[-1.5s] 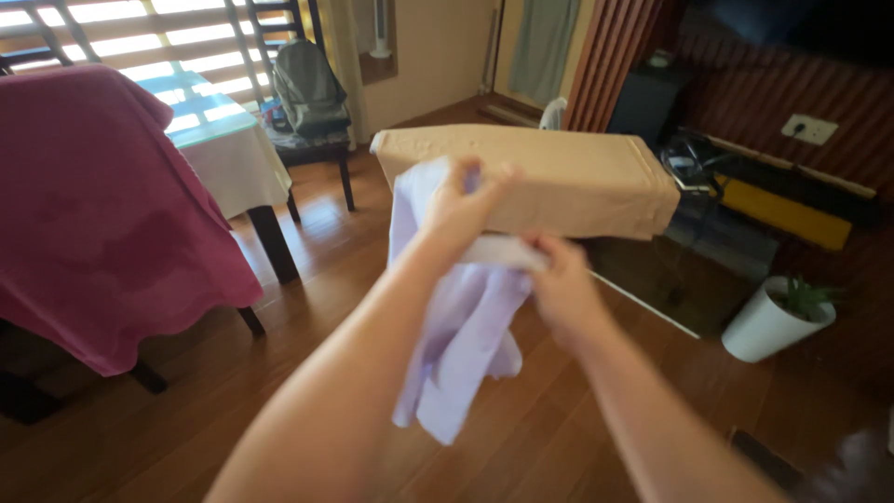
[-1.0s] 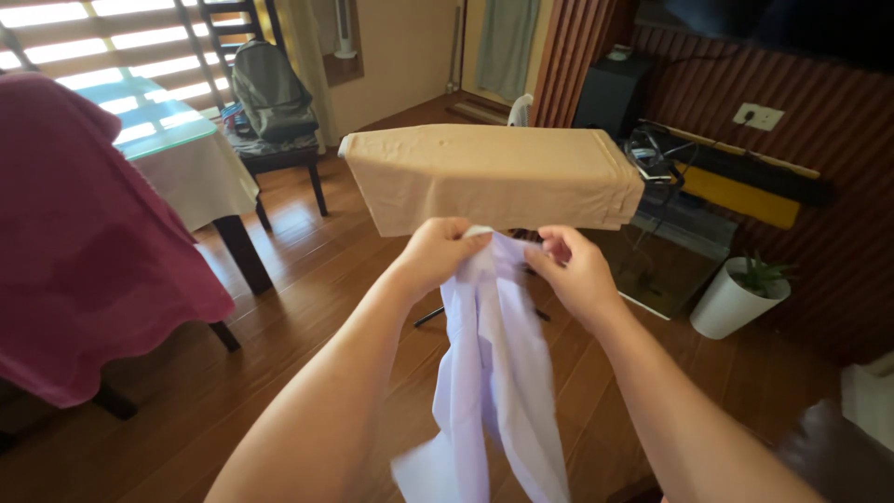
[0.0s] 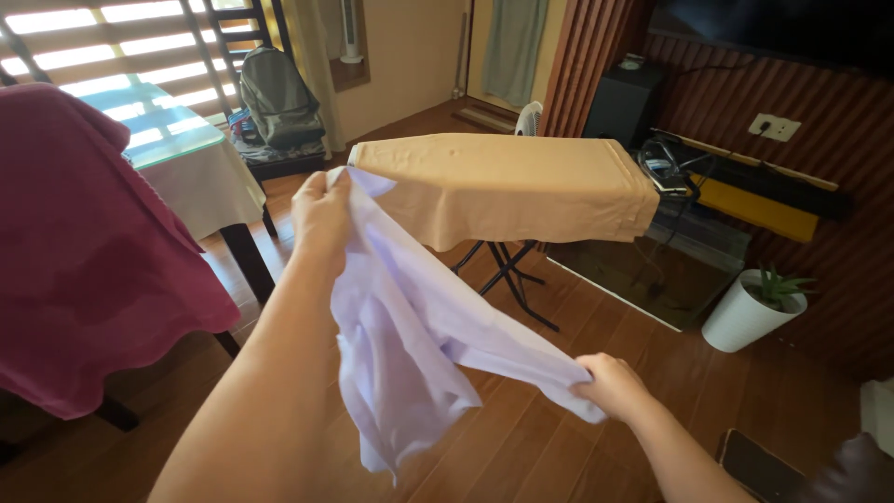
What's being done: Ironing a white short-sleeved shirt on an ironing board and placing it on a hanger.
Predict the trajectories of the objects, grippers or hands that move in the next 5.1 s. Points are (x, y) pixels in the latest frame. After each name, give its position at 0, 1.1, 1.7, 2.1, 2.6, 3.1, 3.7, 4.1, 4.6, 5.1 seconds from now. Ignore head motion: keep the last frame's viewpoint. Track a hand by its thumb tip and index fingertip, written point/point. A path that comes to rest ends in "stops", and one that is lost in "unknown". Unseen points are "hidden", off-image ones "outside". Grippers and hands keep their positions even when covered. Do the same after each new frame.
white short-sleeved shirt: (416, 324) (520, 333) (497, 331) (452, 345) (431, 332) (476, 320) (506, 319) (539, 255) (548, 209) (495, 137)
left hand: (349, 174)/(356, 183) (553, 389)/(502, 327) (451, 263)/(451, 274) (460, 234)/(458, 247) (422, 230)/(419, 238) (422, 272)/(418, 290) (436, 341)/(425, 320) (503, 264)/(488, 247) (458, 190)/(460, 199) (471, 43)/(462, 50)
right hand: (568, 389)/(567, 374) (552, 186)/(551, 184) (592, 239)/(604, 230) (558, 305)/(549, 293) (554, 284)/(551, 284) (530, 178)/(526, 179) (594, 142)/(591, 146) (578, 110)/(573, 115) (633, 85)/(629, 85) (634, 87)/(631, 89)

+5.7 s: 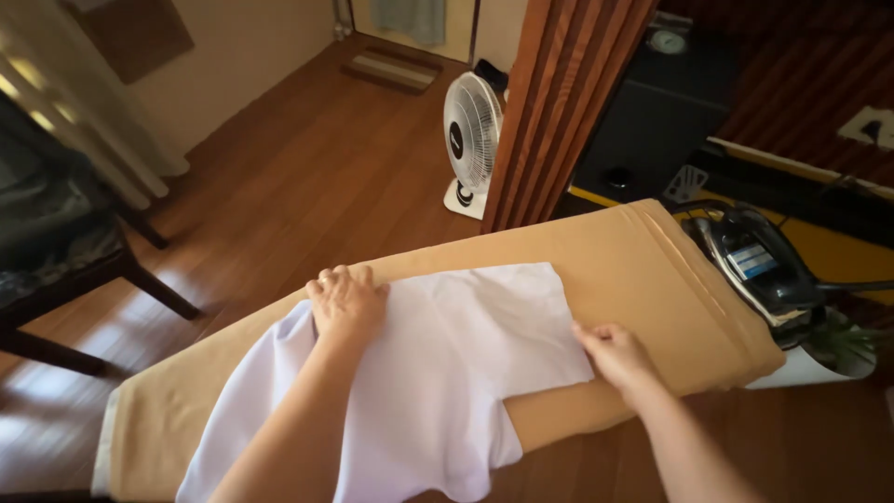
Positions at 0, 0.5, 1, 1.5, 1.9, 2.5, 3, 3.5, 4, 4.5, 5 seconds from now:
white short-sleeved shirt: (405, 384) (416, 382) (435, 382) (395, 385) (402, 376) (403, 370) (392, 370) (417, 357) (386, 378) (382, 397) (382, 398)
black and chrome clothes iron: (754, 265) (754, 265) (754, 265) (754, 265) (754, 265) (754, 265) (754, 265) (741, 276) (746, 275) (576, 339) (498, 310)
left hand: (385, 284)/(364, 268) (447, 279)/(438, 278) (460, 275)/(442, 278) (524, 296)/(514, 267) (516, 255)/(505, 257) (541, 283)/(533, 266) (562, 302)/(538, 263) (573, 309)/(547, 263) (494, 294)/(471, 264) (400, 303)/(385, 304) (401, 304)/(390, 304)
right hand: (576, 328)/(589, 339) (582, 341)/(587, 339) (575, 299)/(592, 292) (532, 295)/(532, 265) (562, 304)/(583, 295) (563, 298)/(560, 264) (662, 250)/(673, 229) (729, 262)/(744, 241) (723, 248)/(744, 253) (552, 311)/(559, 321) (478, 280)/(508, 308)

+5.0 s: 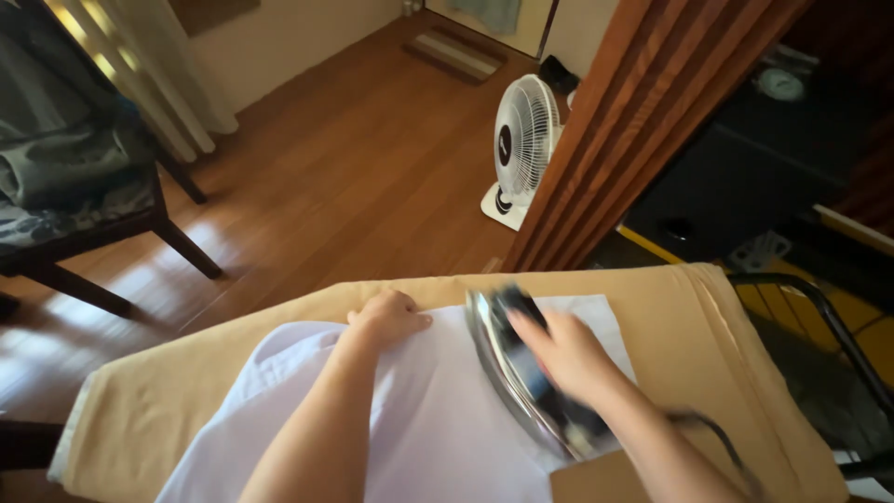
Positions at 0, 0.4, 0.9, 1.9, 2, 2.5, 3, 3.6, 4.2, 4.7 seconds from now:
white short-sleeved shirt: (391, 412) (396, 405) (402, 398) (404, 393) stops
black and chrome clothes iron: (534, 374) (506, 332) (560, 413) (579, 327) (606, 379) (620, 314) (623, 342) (651, 393) (673, 435) (627, 306)
right hand: (515, 318)/(543, 355) (495, 277)/(516, 304) (556, 371)/(574, 398) (567, 262)/(585, 301) (594, 317)/(608, 346) (614, 254)/(628, 292) (614, 278)/(629, 317) (642, 328)/(659, 369) (670, 376)/(685, 425) (613, 239)/(624, 278)

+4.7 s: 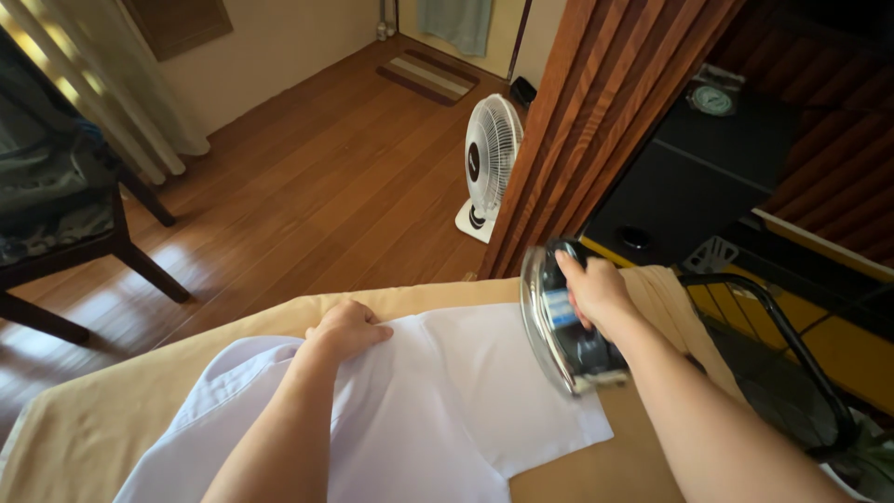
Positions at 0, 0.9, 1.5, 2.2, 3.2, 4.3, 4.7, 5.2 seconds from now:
white short-sleeved shirt: (363, 412) (363, 412) (360, 415) (364, 414) (373, 409) (371, 412) (374, 406) (379, 400)
black and chrome clothes iron: (568, 317) (573, 365) (573, 332) (513, 321) (492, 379) (503, 412) (490, 371) (518, 414)
right hand: (561, 253)/(574, 291) (563, 302)/(584, 343) (564, 272)/(581, 309) (497, 266)/(520, 297) (470, 321)/(495, 353) (496, 369)/(526, 393) (472, 317)/(495, 339) (520, 385)/(536, 390)

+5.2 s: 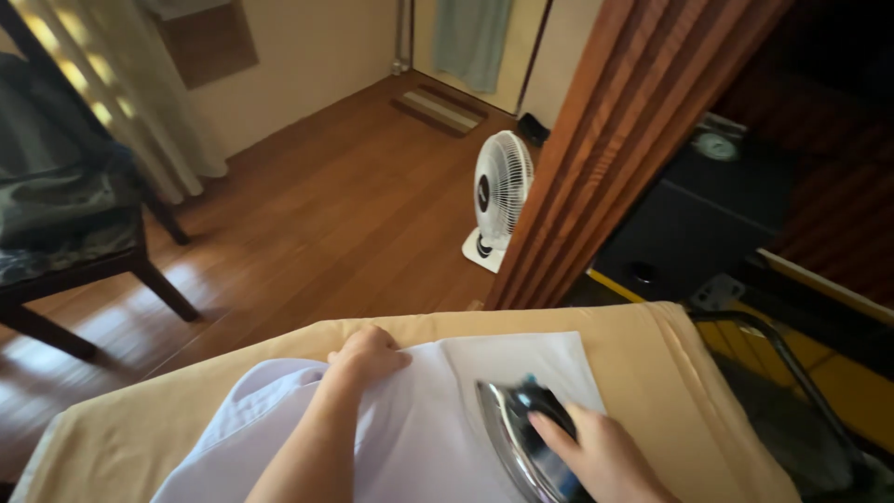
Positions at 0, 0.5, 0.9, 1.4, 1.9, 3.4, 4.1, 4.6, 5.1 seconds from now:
white short-sleeved shirt: (391, 426) (394, 426) (397, 422) (393, 425) (391, 464) outside outside (274, 501) outside
black and chrome clothes iron: (535, 447) (594, 369) (641, 409) (696, 399) (765, 395) hidden hidden hidden (765, 410)
left hand: (405, 361)/(399, 355) (411, 363)/(402, 357) (415, 360)/(404, 353) (406, 343)/(398, 338) (482, 328)/(470, 328) (48, 435)/(42, 436) outside (479, 431)/(480, 416) (501, 489)/(506, 489)
right hand: (538, 417)/(552, 423) (572, 311)/(601, 334) (627, 344)/(650, 388) (687, 336)/(707, 365) (743, 332)/(760, 362) (304, 345)/(305, 334) outside (452, 266)/(449, 268) (489, 366)/(492, 363)

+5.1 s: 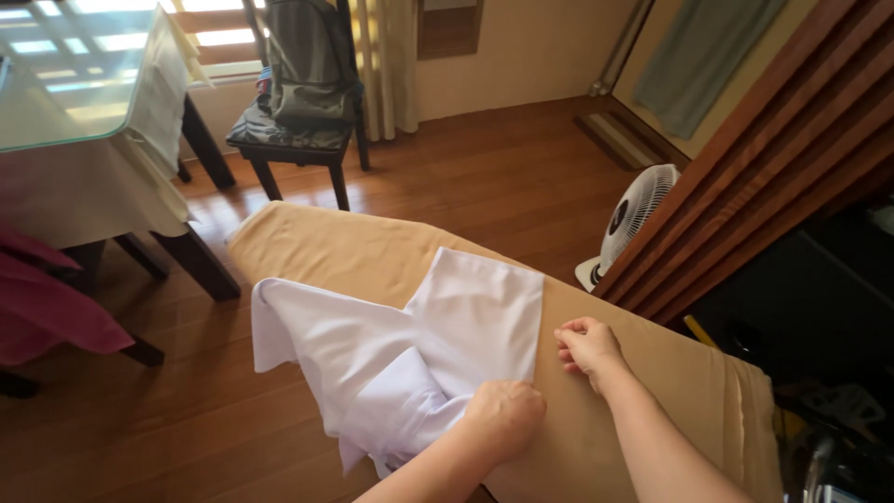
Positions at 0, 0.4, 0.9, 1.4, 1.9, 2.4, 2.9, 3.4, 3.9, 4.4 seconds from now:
white short-sleeved shirt: (405, 356) (395, 365) (419, 358) (421, 353) (417, 359) (400, 345) (406, 349) (417, 366) stops
left hand: (522, 415)/(526, 420) (488, 373)/(485, 374) (454, 304)/(447, 279) (440, 276)/(435, 267) (445, 265)/(440, 264) (471, 369)/(470, 362) (481, 471)/(490, 485) (512, 411)/(515, 402) (442, 293)/(429, 269) (427, 285)/(416, 289)
right hand: (557, 331)/(561, 333) (563, 348)/(570, 343) (491, 344)/(519, 322) (524, 411)/(522, 400) (536, 320)/(529, 307) (526, 322)/(525, 308) (511, 324)/(500, 317) (528, 326)/(523, 318) (516, 352)/(533, 353) (479, 340)/(474, 317)

